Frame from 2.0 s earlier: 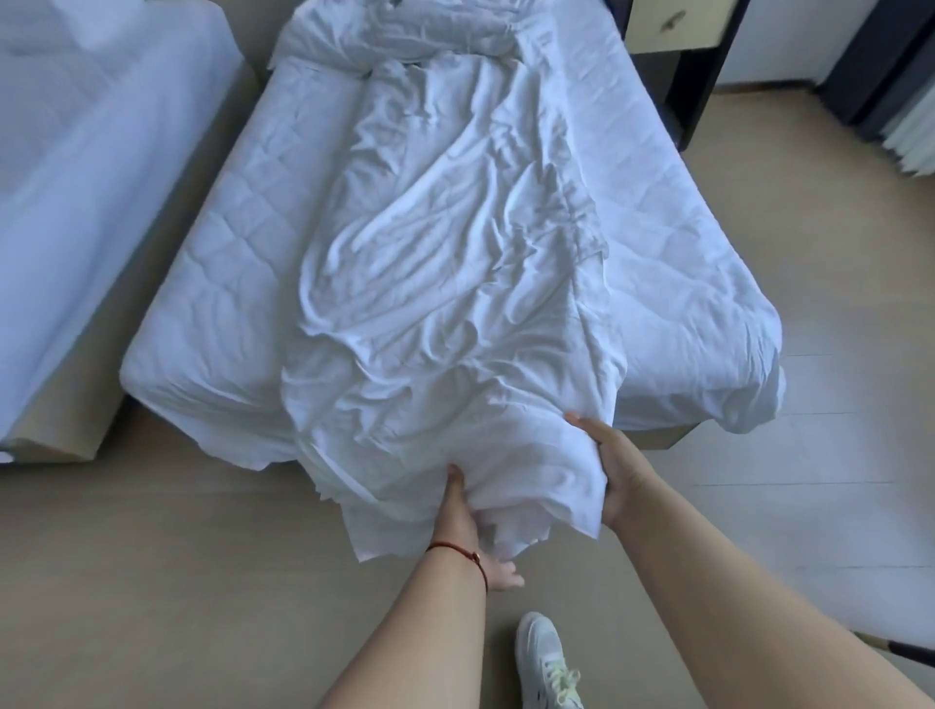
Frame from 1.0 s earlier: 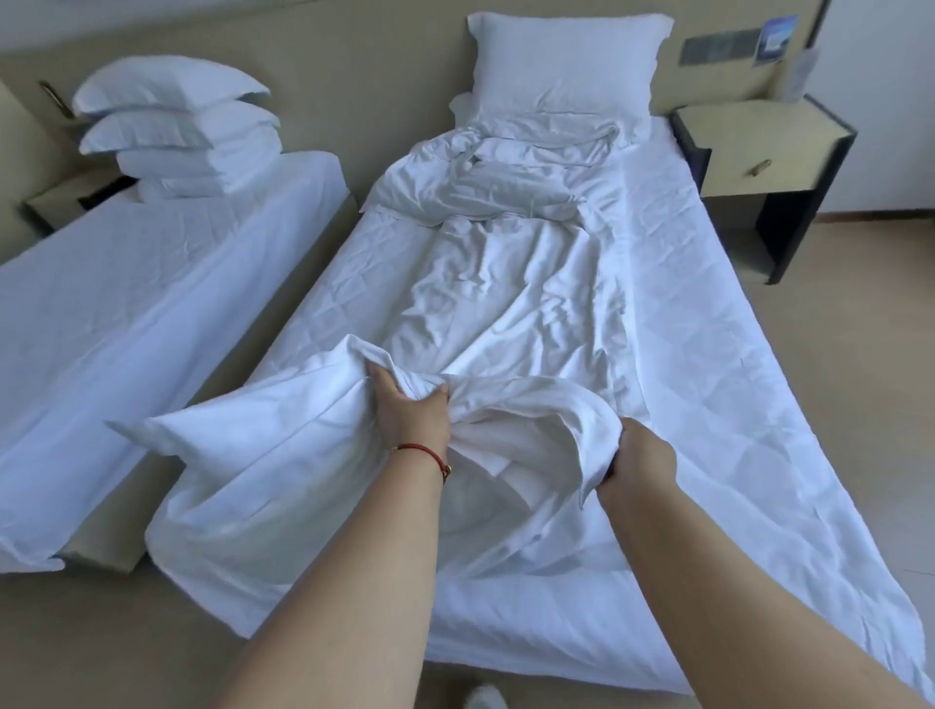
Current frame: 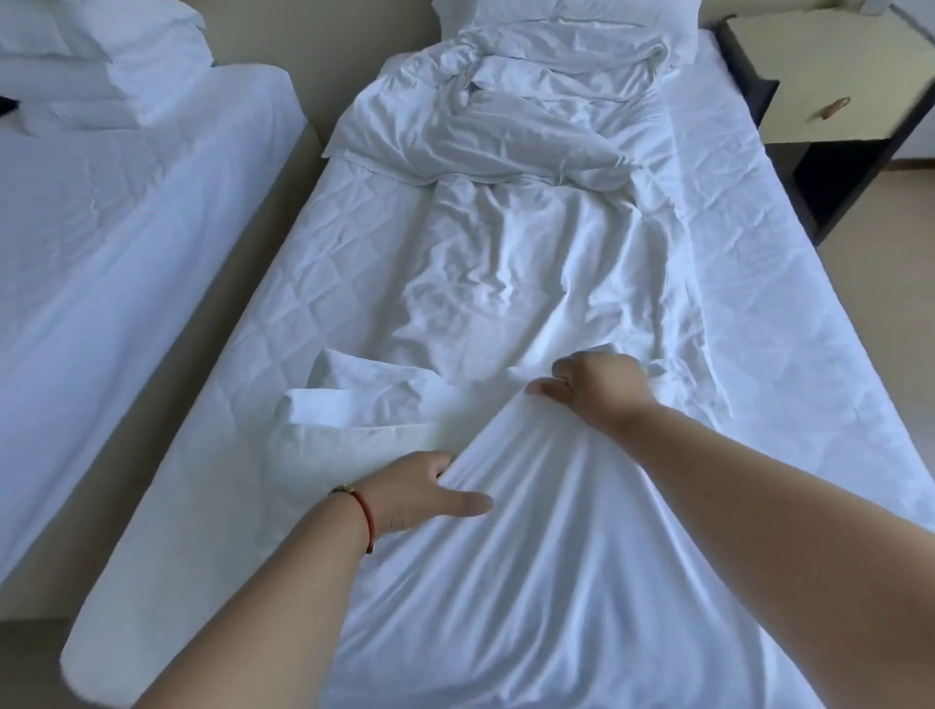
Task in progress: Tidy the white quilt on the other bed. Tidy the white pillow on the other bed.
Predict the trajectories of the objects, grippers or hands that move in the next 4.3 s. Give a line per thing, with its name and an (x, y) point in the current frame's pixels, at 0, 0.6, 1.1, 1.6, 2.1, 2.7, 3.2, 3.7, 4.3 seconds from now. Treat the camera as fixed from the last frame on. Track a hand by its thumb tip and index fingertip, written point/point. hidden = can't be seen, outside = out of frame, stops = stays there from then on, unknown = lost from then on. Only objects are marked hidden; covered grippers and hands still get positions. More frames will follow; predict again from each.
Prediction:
white quilt: (519, 336) (509, 312) (509, 311) (532, 244) (526, 258) (547, 275) (569, 294) (592, 406) (505, 334)
left hand: (494, 500)/(466, 497) (384, 365)/(362, 365) (420, 407)/(402, 391) (496, 281)/(486, 251) (514, 344)/(498, 319) (528, 448)/(492, 509) (550, 423)/(537, 453) (573, 595)/(538, 619) outside
right hand: (527, 380)/(573, 393) (569, 341)/(593, 364) (542, 397)/(575, 395) (558, 284)/(577, 260) (538, 353)/(564, 332) (687, 421)/(770, 431) (683, 436)/(702, 460) (745, 613)/(764, 609) outside

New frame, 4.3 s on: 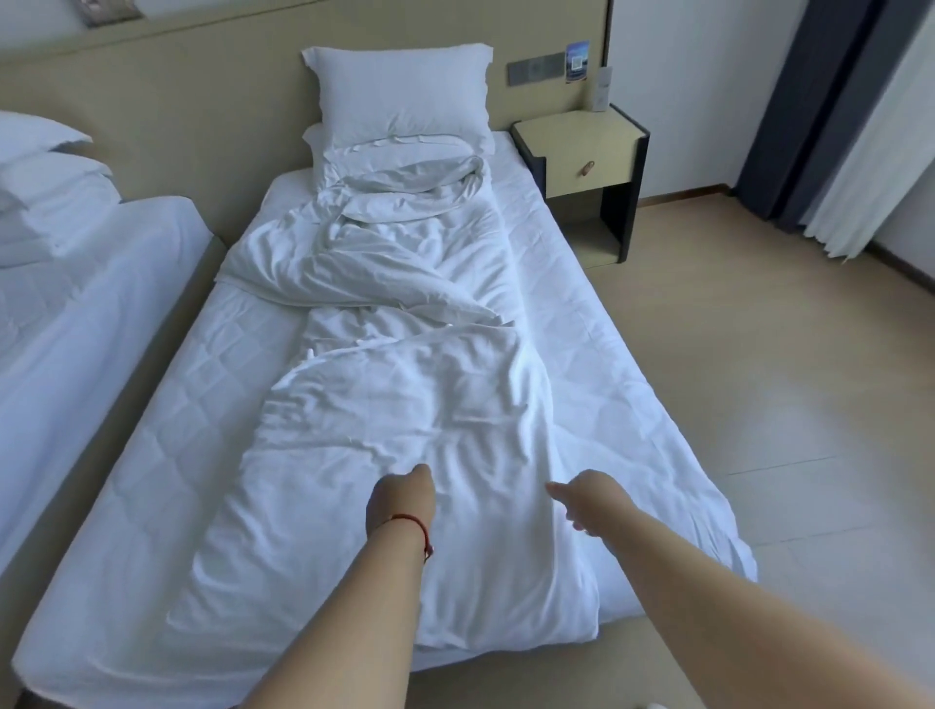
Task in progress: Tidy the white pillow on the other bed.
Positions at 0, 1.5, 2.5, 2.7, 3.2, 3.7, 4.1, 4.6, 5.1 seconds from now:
white quilt: (409, 380) (409, 380) (409, 380) (409, 380) (415, 179) (418, 178) (395, 176) (383, 207) (379, 217)
left hand: (416, 474)/(421, 503) (610, 168)/(607, 181) (454, 158)/(463, 164) (439, 162)/(448, 162) (420, 124)/(427, 134) (404, 174)/(397, 189) (384, 164)/(382, 172) (394, 199)/(389, 211) (379, 200)/(363, 211)
right hand: (548, 488)/(571, 507) (655, 134)/(661, 145) (465, 141)/(461, 141) (450, 159)/(449, 156) (450, 142)/(457, 145) (440, 156)/(449, 171) (413, 163)/(403, 172) (390, 177)/(379, 178) (358, 188)/(353, 189)

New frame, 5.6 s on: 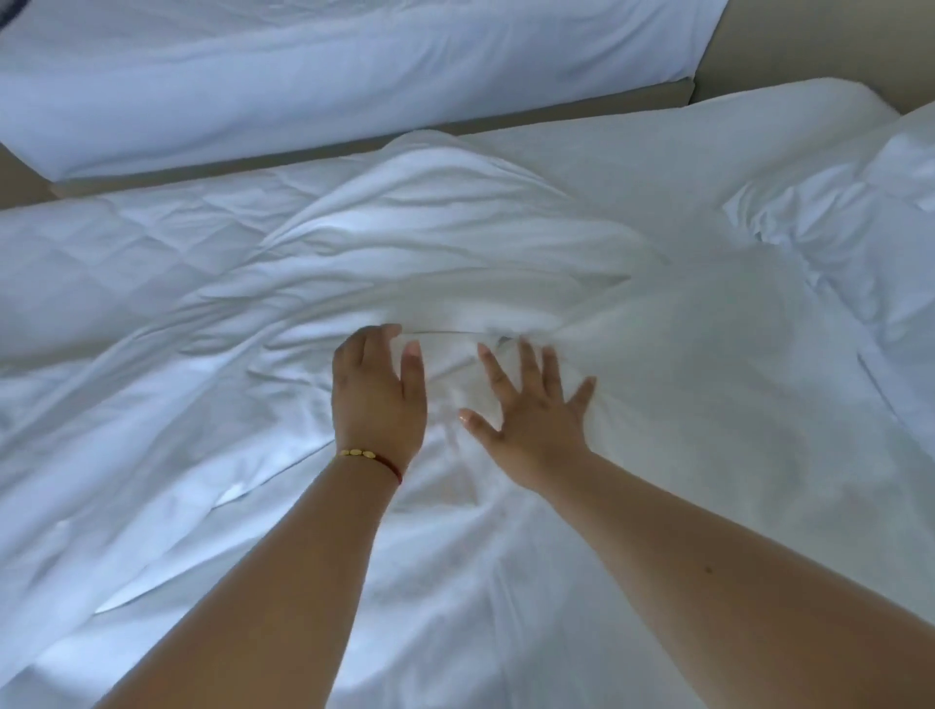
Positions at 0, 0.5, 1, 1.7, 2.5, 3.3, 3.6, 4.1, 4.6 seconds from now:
white quilt: (431, 453) (401, 427) (377, 440) (318, 542) (381, 548) (493, 554) (494, 550) (586, 578) (576, 550)
left hand: (408, 343)/(396, 328) (259, 286)/(190, 284) (295, 273)/(308, 321) (382, 649)/(432, 680) (540, 483)/(524, 524) outside outside (908, 353)/(848, 404) (802, 323)/(751, 316)
right hand: (462, 409)/(484, 344) (441, 384)/(460, 342) (477, 343)/(487, 351) (391, 595)/(410, 574) (697, 480)/(700, 517) outside outside outside outside

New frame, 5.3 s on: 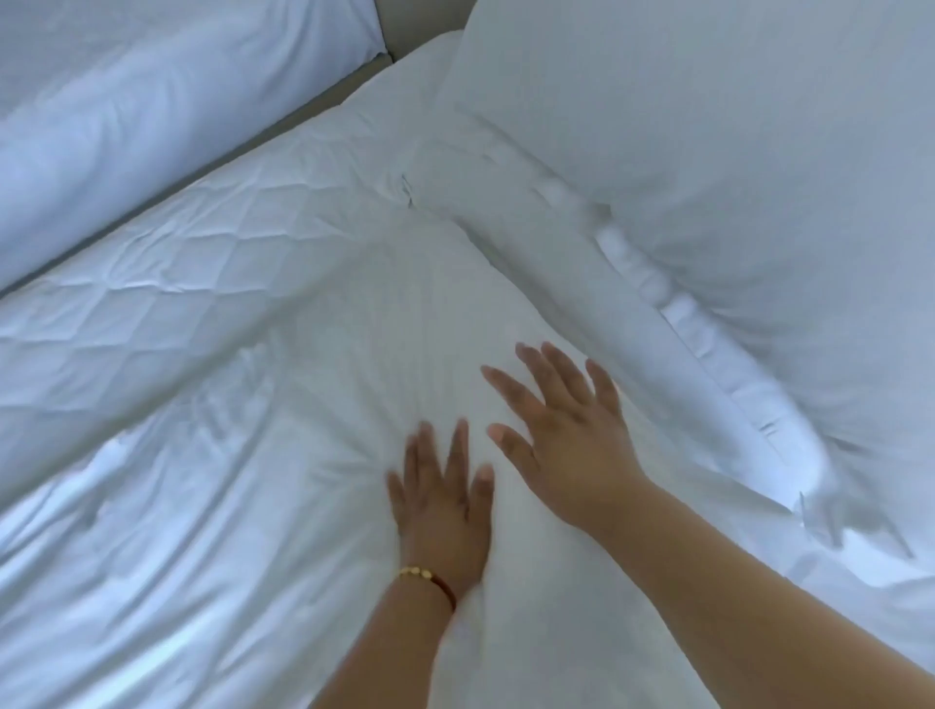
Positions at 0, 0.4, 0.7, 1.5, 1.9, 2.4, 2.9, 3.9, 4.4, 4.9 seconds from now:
white quilt: (351, 526) (222, 668) outside outside (296, 650) outside outside outside outside outside
left hand: (481, 472)/(453, 415) (332, 629)/(334, 540) outside outside/(236, 691) (495, 589)/(450, 533) (400, 581)/(400, 541) outside outside outside outside
right hand: (500, 422)/(503, 368) (410, 485)/(431, 413) (382, 617)/(413, 535) (366, 594)/(393, 520) (520, 461)/(605, 417) (473, 492)/(494, 481) outside outside outside outside

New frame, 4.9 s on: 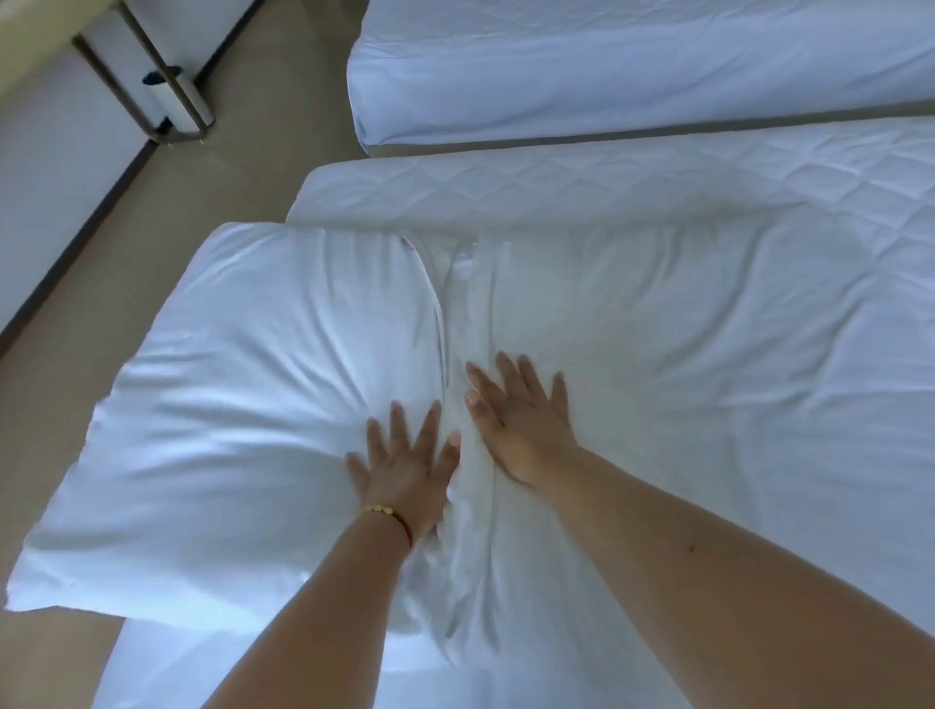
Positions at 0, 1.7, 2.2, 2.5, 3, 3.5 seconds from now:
white quilt: (460, 431) (542, 456) (350, 440) (125, 371) (174, 375) (163, 374)
left hand: (450, 442)/(432, 400) (579, 407)/(541, 369) (344, 328)/(418, 342) outside/(36, 356) (62, 335)/(56, 329) (60, 317)/(55, 345)
right hand: (472, 396)/(471, 361) (894, 342)/(893, 381) (453, 171)/(471, 184) unknown

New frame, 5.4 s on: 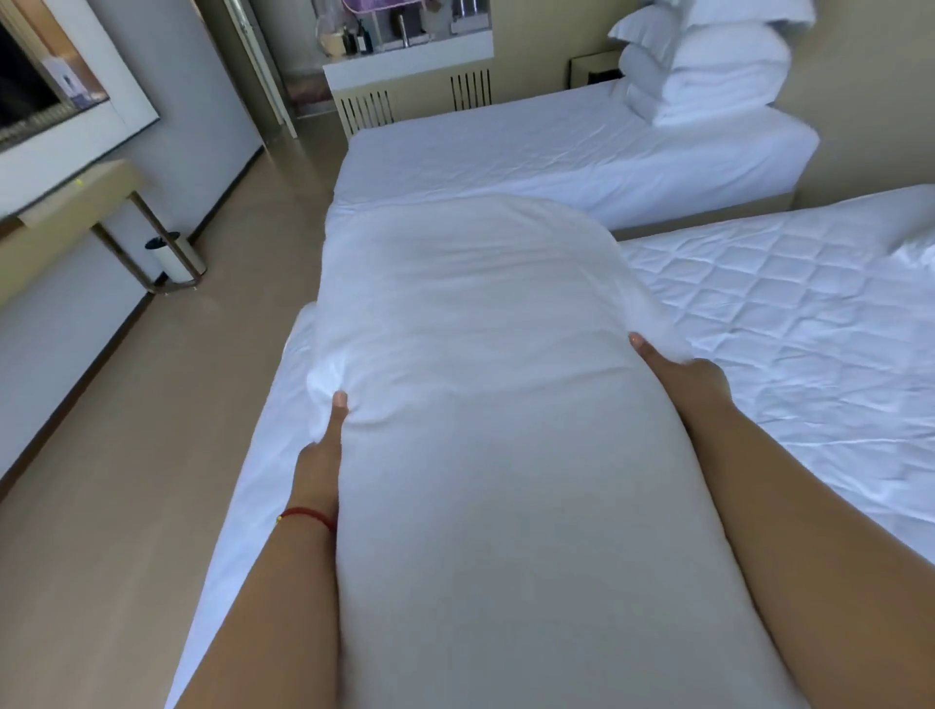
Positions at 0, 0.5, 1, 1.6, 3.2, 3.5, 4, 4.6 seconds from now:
white quilt: (511, 446) (795, 430) outside outside outside outside outside outside
right hand: (629, 327)/(656, 369) outside outside outside (839, 326)/(803, 335) outside outside outside

